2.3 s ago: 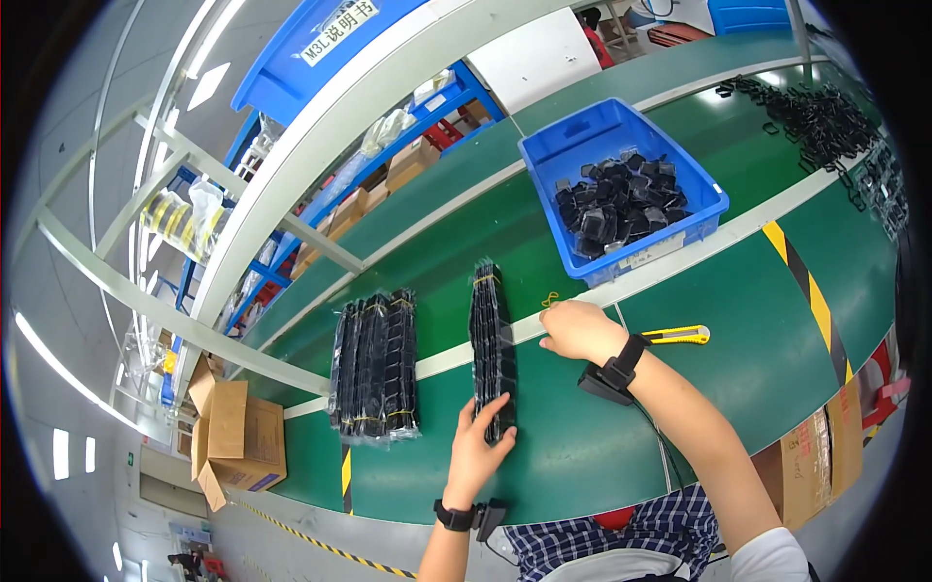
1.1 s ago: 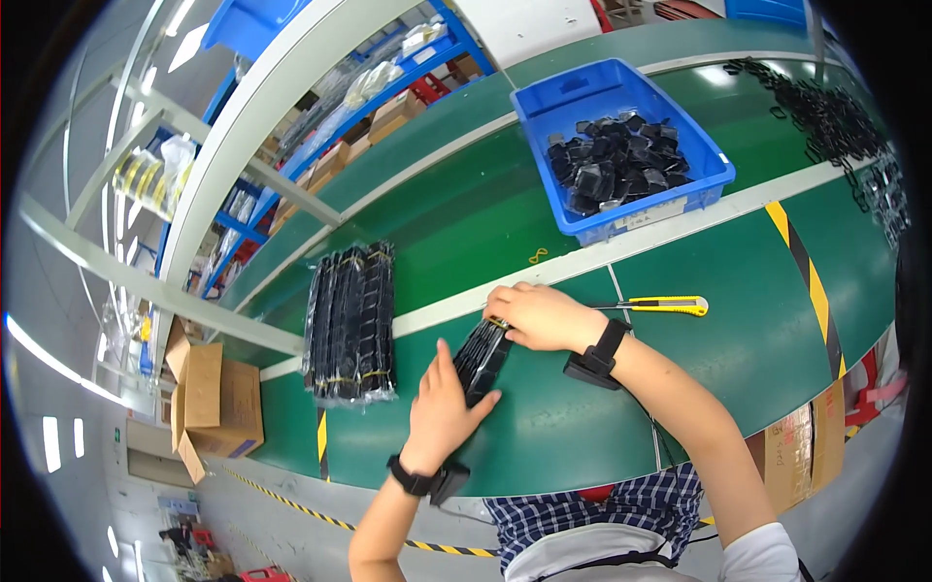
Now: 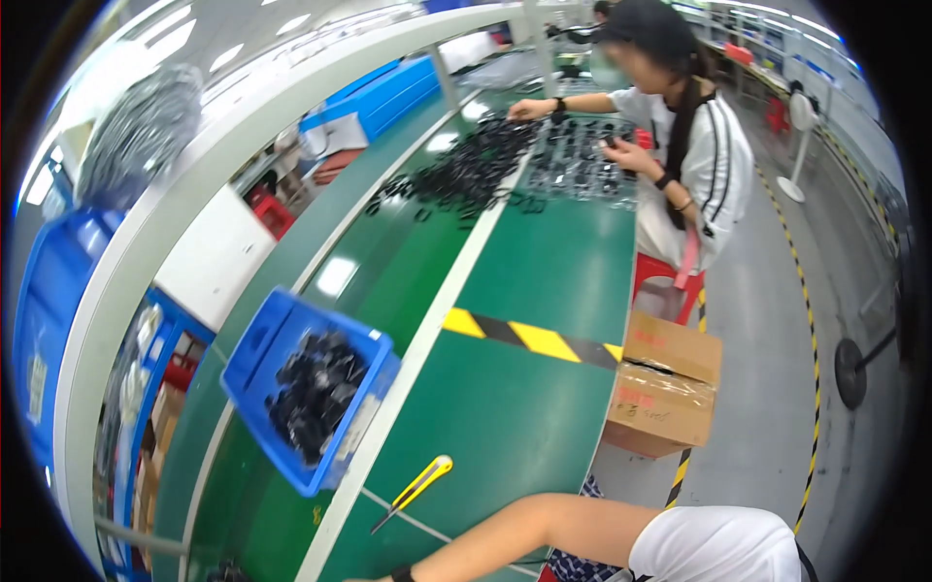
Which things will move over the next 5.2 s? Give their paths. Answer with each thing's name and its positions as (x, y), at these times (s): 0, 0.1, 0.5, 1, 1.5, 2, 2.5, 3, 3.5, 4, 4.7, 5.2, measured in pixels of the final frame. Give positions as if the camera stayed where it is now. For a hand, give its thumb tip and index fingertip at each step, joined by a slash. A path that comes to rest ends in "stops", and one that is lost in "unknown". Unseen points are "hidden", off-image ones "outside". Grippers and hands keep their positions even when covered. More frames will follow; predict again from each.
right hand: outside outside outside outside outside outside outside outside outside outside outside/(343, 568) outside

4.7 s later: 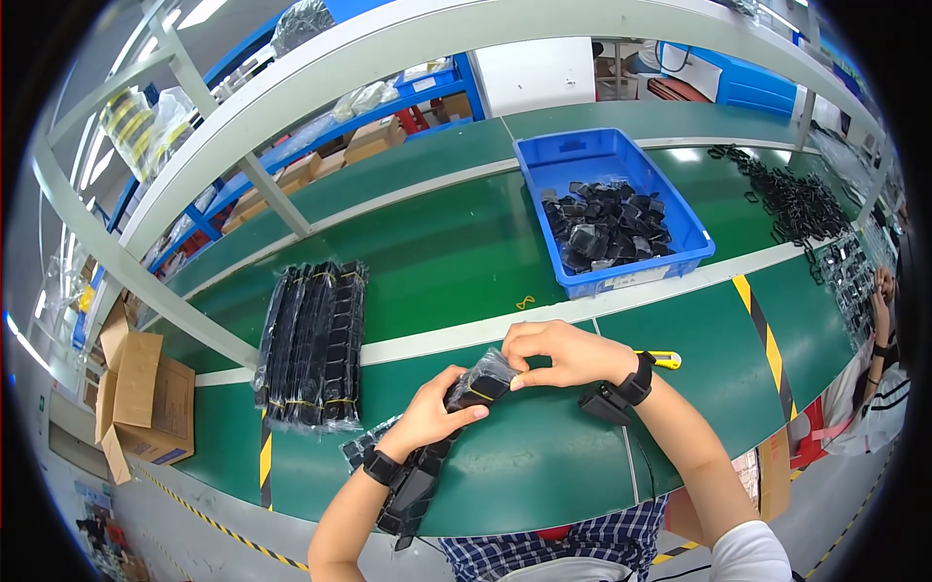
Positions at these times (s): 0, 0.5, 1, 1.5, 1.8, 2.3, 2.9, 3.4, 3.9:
left hand: (487, 416)/(472, 382) (434, 416)/(437, 381) (410, 389)/(420, 377) (447, 389)/(453, 352) (460, 429)/(460, 388) (465, 433)/(465, 388) (470, 428)/(456, 381) (456, 422)/(446, 380) (477, 420)/(462, 385)
right hand: (515, 392)/(533, 367) (483, 387)/(489, 381) (484, 342)/(490, 334) (454, 384)/(454, 378) (461, 395)/(452, 392) (459, 398)/(449, 402) (480, 406)/(478, 404) (486, 414)/(490, 404) (502, 410)/(500, 400)

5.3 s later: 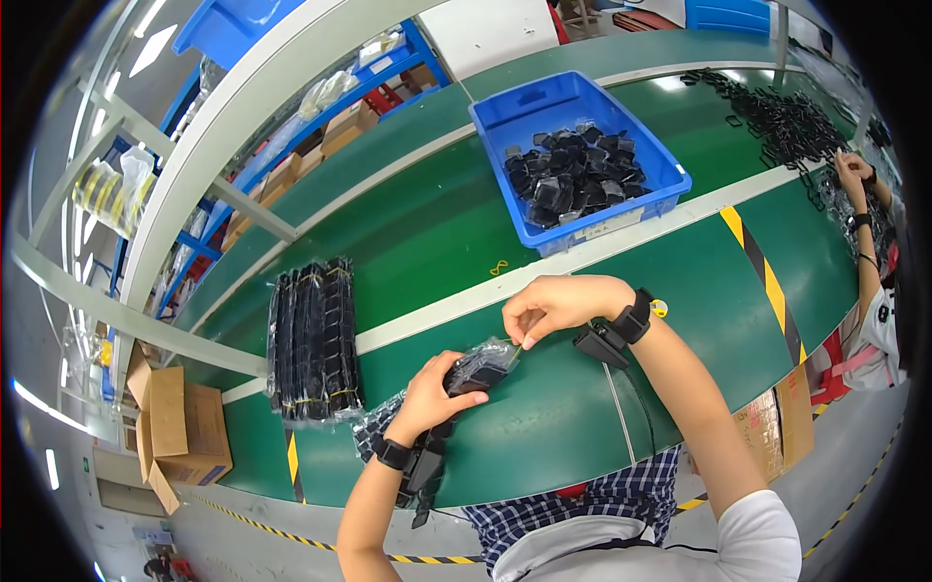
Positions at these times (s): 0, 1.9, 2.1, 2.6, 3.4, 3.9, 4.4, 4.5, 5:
bundle of black parts in plastic strips: (434, 407) (434, 337) (433, 336) (432, 305) (431, 308) (419, 319) (429, 309) (430, 301) (423, 300)
yellow rubber band: (514, 354) (488, 255) stops
yellow rubber band: (342, 391) (342, 391) (342, 391) (342, 391) (342, 391) (342, 391) (342, 391) (342, 391) (370, 405)
left hand: (484, 398)/(463, 361) (402, 375)/(359, 354) (414, 377)/(380, 363) (428, 334)/(401, 327) (418, 345)/(399, 343) (425, 377)/(387, 359) (440, 362)/(401, 342) (436, 353)/(401, 335) (361, 384)/(327, 367)
right hand: (525, 350)/(522, 343) (500, 373)/(482, 342) (478, 379)/(458, 344) (458, 338)/(447, 305) (464, 369)/(443, 320) (470, 387)/(442, 328) (475, 405)/(456, 342) (469, 391)/(452, 330) (469, 371)/(444, 329)

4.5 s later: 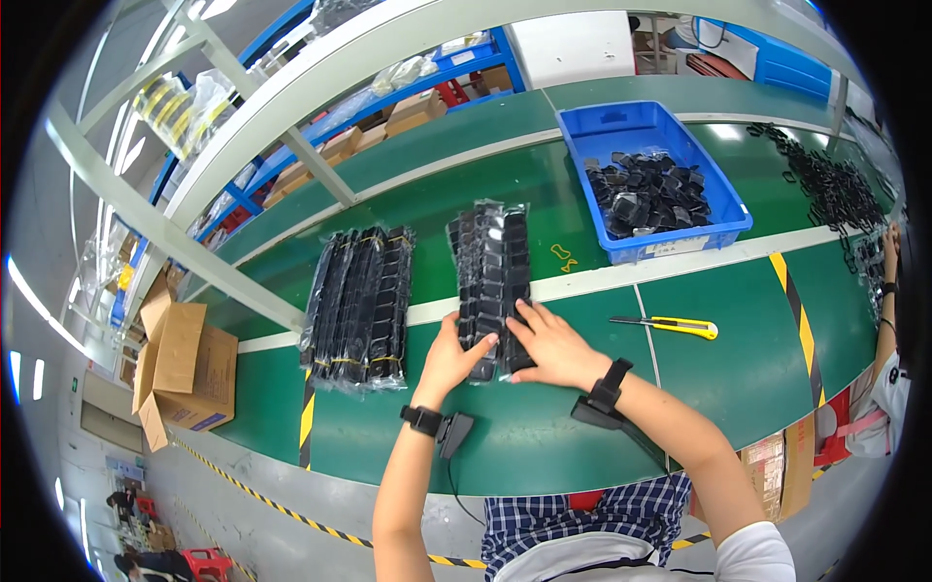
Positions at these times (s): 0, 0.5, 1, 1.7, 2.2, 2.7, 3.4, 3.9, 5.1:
bundle of black parts in plastic strips: (390, 306) (391, 301) (440, 337) (444, 345) (451, 346) (458, 339) (447, 344) (447, 342) (439, 347)
yellow rubber band: (386, 359) (417, 377) (453, 395) (474, 406) (486, 409) (481, 409) (475, 408) hidden (480, 397)
left hand: (490, 339)/(455, 316) (403, 357)/(372, 332) (467, 425)/(430, 400) (487, 416)/(458, 401) (500, 374)/(455, 386) (490, 372)/(445, 365) (478, 374)/(439, 369) (481, 371)/(440, 367) (460, 359)/(449, 367)
right hand: (515, 382)/(511, 319) (526, 360)/(509, 314) (515, 430)/(489, 397) (496, 397)/(490, 387) (509, 398)/(508, 393) (507, 405)/(508, 396) (489, 414)/(493, 403) (483, 427)/(487, 424) (505, 409)/(506, 405)

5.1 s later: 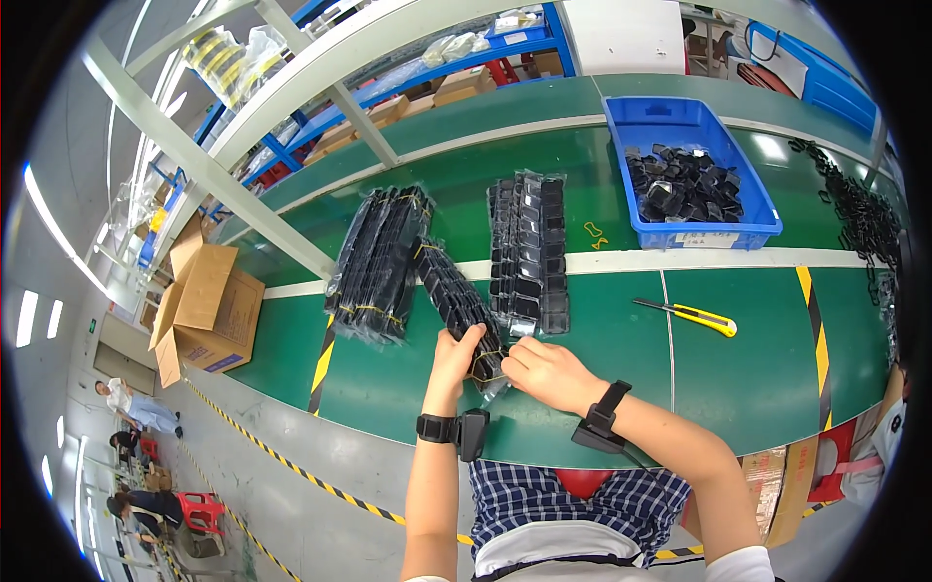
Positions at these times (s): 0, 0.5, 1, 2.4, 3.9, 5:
bundle of black parts in plastic strips: (459, 308) (460, 308) (461, 312) (478, 320) stops
yellow rubber band: (492, 358) (485, 347) (493, 346) (499, 404) (491, 392) (504, 384)
left hand: (478, 323)/(466, 331) (468, 316)/(474, 323) (465, 323)/(477, 324) (467, 349)/(498, 353) (469, 346)/(498, 332) (479, 330)/(504, 337)
right hand: (516, 377)/(517, 372) (523, 369)/(520, 366) (531, 360)/(524, 358) (521, 377)/(520, 370) (529, 381)/(530, 370) (519, 385)/(545, 390)

